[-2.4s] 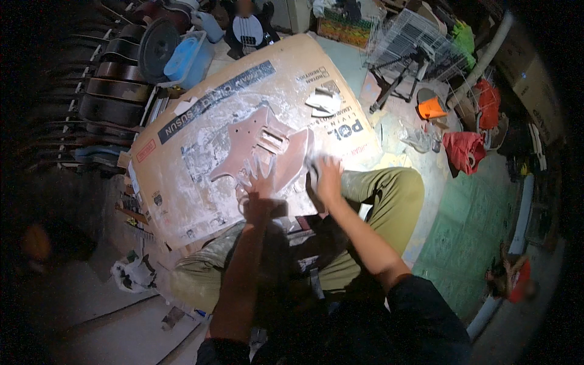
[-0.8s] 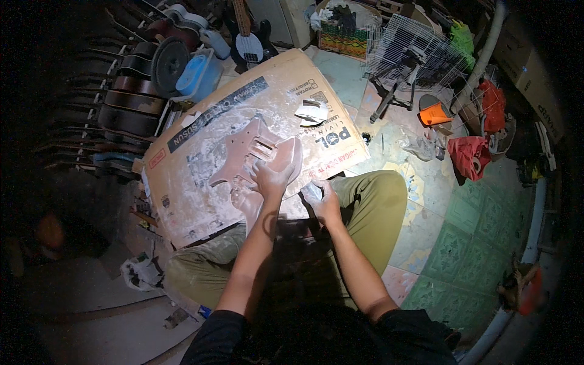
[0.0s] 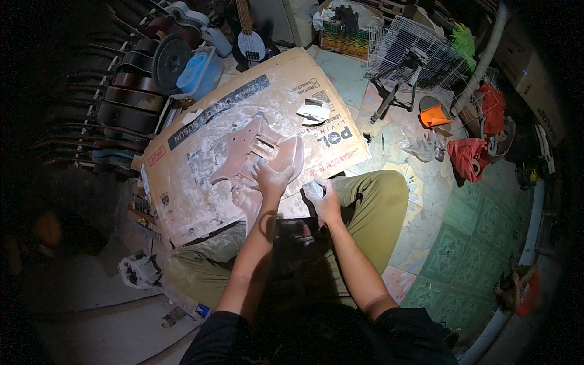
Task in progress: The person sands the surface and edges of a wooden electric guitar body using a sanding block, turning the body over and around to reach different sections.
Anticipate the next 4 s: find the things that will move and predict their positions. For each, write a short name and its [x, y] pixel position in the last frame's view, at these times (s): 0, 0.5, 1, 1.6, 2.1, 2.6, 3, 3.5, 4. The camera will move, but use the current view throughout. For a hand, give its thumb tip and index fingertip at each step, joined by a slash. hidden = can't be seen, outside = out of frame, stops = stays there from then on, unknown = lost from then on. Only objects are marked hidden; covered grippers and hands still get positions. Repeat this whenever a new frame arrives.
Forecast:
unfinished wooden electric guitar body: [256, 160] [255, 162] [260, 167] [262, 168] [262, 165] [261, 165] [261, 164] [271, 163] [248, 163]
small grey-blue sanding block: [314, 190] [315, 185] [264, 206] [293, 136] [298, 145] [322, 136] [326, 150] [322, 152] [310, 153]
left hand: [291, 168]/[261, 159] [276, 185]/[262, 169] [262, 218]/[240, 186] [266, 219]/[244, 183] [266, 218]/[244, 183] [264, 216]/[243, 183] [246, 176]/[230, 162] [263, 146]/[253, 129] [233, 148]/[221, 121]
right hand: [305, 191]/[315, 181] [306, 186]/[315, 174] [272, 201]/[272, 194] [291, 143]/[293, 136] [293, 152]/[296, 146] [316, 134]/[326, 128] [322, 152]/[329, 142] [315, 151]/[323, 151] [308, 152]/[318, 145]

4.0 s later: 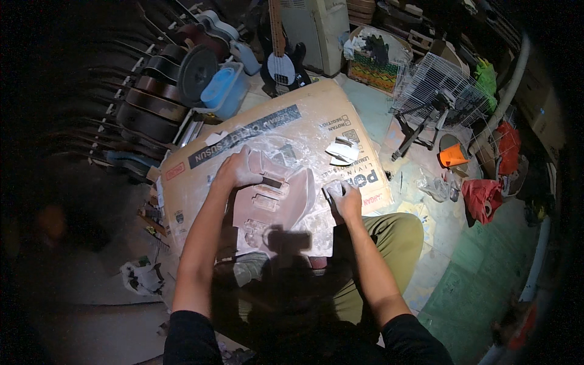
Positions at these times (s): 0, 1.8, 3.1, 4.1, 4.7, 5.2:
unfinished wooden electric guitar body: [271, 196] [266, 217] [279, 222] [284, 218] [283, 211] [278, 213]
small grey-blue sanding block: [334, 191] [306, 187] [324, 190] [319, 201] [329, 180] [320, 192]
left hand: [258, 179]/[247, 149] [276, 259]/[242, 237] [285, 273]/[254, 245] [289, 268]/[257, 239] [286, 265]/[253, 237] [282, 267]/[248, 238]
right hand: [332, 190]/[342, 183] [290, 189]/[300, 187] [301, 195]/[314, 199] [302, 195]/[317, 200] [304, 191]/[318, 197] [300, 192]/[316, 198]

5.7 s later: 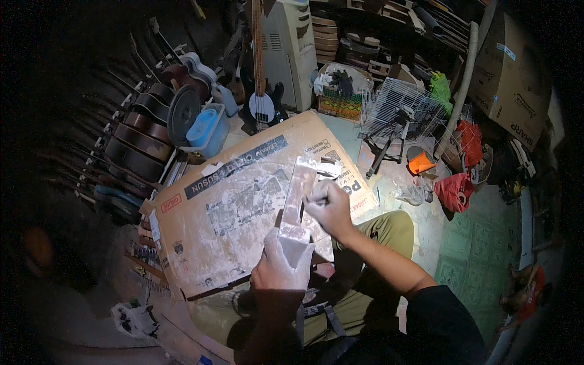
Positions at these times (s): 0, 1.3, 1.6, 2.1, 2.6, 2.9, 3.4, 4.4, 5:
unfinished wooden electric guitar body: [297, 204] [290, 204] [287, 202] [281, 208] [272, 227] [276, 228] [286, 228] [291, 231] [291, 230]
small grey-blue sanding block: [318, 198] [324, 203] [322, 208] [331, 201] [329, 208] stops
small folded piece of sandpaper: hidden hidden hidden [324, 227] [304, 240] [302, 255] [308, 257] [314, 241] [311, 258]
left hand: [310, 251]/[271, 234] [301, 245]/[263, 230] [300, 244]/[261, 229] [290, 249]/[250, 239] [281, 280]/[262, 271] [284, 282]/[267, 280] [295, 276]/[273, 276] [301, 279]/[261, 271] [297, 278]/[271, 272]
right hand: [308, 193]/[319, 196] [322, 224]/[310, 199] [316, 231]/[305, 214] [321, 228]/[327, 226] [304, 246]/[297, 232] [299, 257]/[290, 245] [306, 253]/[295, 246] [305, 245]/[303, 241] [304, 260]/[299, 249]

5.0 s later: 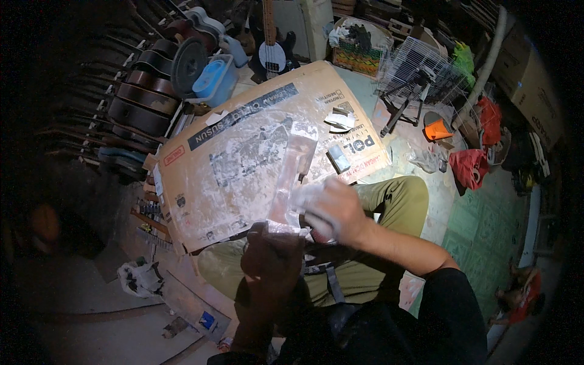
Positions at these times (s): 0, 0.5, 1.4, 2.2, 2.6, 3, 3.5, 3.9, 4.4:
unfinished wooden electric guitar body: [292, 182] [292, 183] [299, 187] [303, 193] [296, 195] [297, 201] [296, 180] [296, 175] [303, 180]
small folded piece of sandpaper: [313, 215] [313, 226] [317, 188] [322, 216] [317, 221] [317, 209] [319, 221] [317, 229] [309, 188]
left hand: [296, 237]/[268, 228] [290, 236]/[272, 231] [298, 232]/[276, 223] [307, 242]/[300, 247] [296, 244]/[288, 244] [303, 251]/[294, 244] [294, 223]/[270, 193] [294, 218]/[275, 184] [303, 210]/[285, 185]
right hand: [304, 217]/[300, 204] [310, 221]/[301, 213] [325, 193]/[306, 177] [333, 219]/[309, 203] [324, 224]/[305, 207] [321, 217]/[303, 199] [325, 228]/[310, 212] [330, 236]/[303, 215] [321, 199]/[303, 176]

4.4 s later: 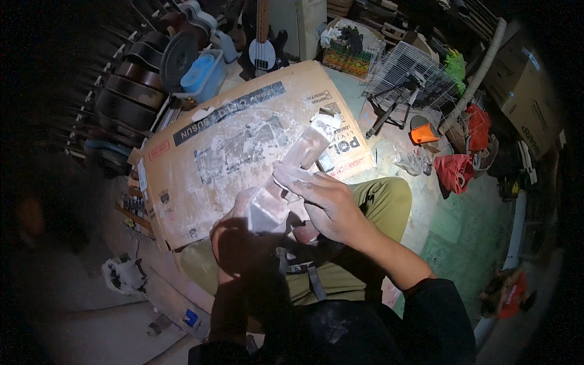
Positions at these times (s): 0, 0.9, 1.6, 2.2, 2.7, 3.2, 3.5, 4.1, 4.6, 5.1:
unfinished wooden electric guitar body: [287, 181] [260, 159] [257, 158] [242, 181] [258, 186] [264, 187] [270, 187] [281, 181] stops
small folded piece of sandpaper: [292, 189] [329, 133] [289, 171] [269, 210] [266, 214] [263, 218] [261, 220] hidden hidden hidden
left hand: [286, 211]/[268, 185] [248, 178]/[214, 156] [242, 170]/[215, 147] [208, 197]/[193, 173] [249, 227]/[218, 213] [252, 233]/[230, 215] [279, 243]/[261, 230] [287, 235]/[253, 213] [273, 227]/[245, 204] [264, 224]/[236, 201]
right hand: [304, 200]/[286, 176] [336, 152]/[329, 119] [300, 182]/[279, 154] [271, 222]/[260, 204] [257, 237]/[248, 225] [277, 249]/[269, 220] [276, 240]/[269, 214] [299, 213]/[275, 201] [290, 223]/[265, 211] [283, 233]/[264, 206]

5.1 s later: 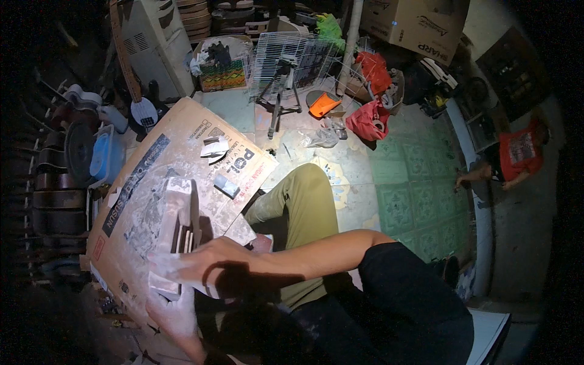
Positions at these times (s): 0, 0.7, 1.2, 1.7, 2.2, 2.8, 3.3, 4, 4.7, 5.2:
unfinished wooden electric guitar body: [179, 235] [172, 232] [173, 226] [151, 205] [144, 202] [138, 206] [134, 221] [137, 233] [137, 259] [158, 254]
small folded piece of sandpaper: hidden hidden [177, 170] [219, 213] [233, 238] [232, 237] [234, 233] [201, 218] [191, 217] [221, 210]
left hand: [184, 276]/[155, 267] [186, 261]/[159, 258] [172, 235]/[146, 234] [129, 205]/[99, 188] [122, 198]/[92, 178] [120, 209]/[85, 187] [104, 201]/[100, 194] [104, 225]/[88, 256] [122, 266]/[93, 283] [153, 280]/[126, 278]
right hand: [198, 277]/[171, 263] [197, 211]/[171, 203] [198, 175]/[181, 170] [226, 223]/[211, 209] [234, 244]/[229, 237] [233, 244]/[230, 236] [232, 235]/[231, 230] [193, 228]/[194, 204] [183, 228]/[182, 209] [220, 217]/[214, 205]

